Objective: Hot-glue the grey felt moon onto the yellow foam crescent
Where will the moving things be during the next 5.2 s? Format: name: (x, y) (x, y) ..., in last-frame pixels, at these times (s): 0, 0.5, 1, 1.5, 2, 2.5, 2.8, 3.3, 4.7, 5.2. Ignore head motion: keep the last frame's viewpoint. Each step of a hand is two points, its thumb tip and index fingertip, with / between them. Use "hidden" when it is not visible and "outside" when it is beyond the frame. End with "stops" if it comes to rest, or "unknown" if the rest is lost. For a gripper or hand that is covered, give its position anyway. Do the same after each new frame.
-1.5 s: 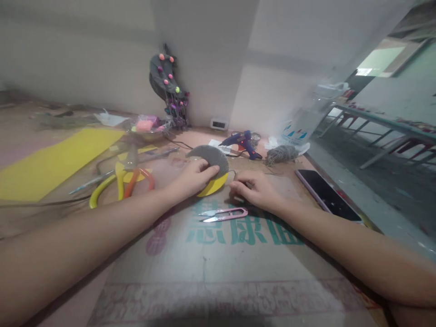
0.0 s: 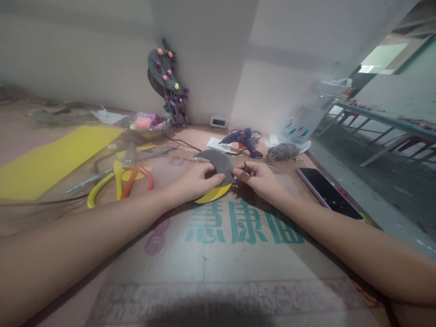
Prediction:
pink thread snips: (247, 169) (250, 168) (248, 170) (248, 173) (248, 173) (248, 172) (248, 171) (250, 167) (236, 171) (236, 173)
left hand: (226, 176)/(219, 183) (226, 176)/(216, 183) (222, 175)/(215, 181) (222, 176)/(213, 180) (219, 177)/(220, 179) (225, 174)/(218, 181) (224, 174)/(217, 180) (225, 174)/(220, 168) (221, 177)/(224, 165) (223, 178)/(226, 167)

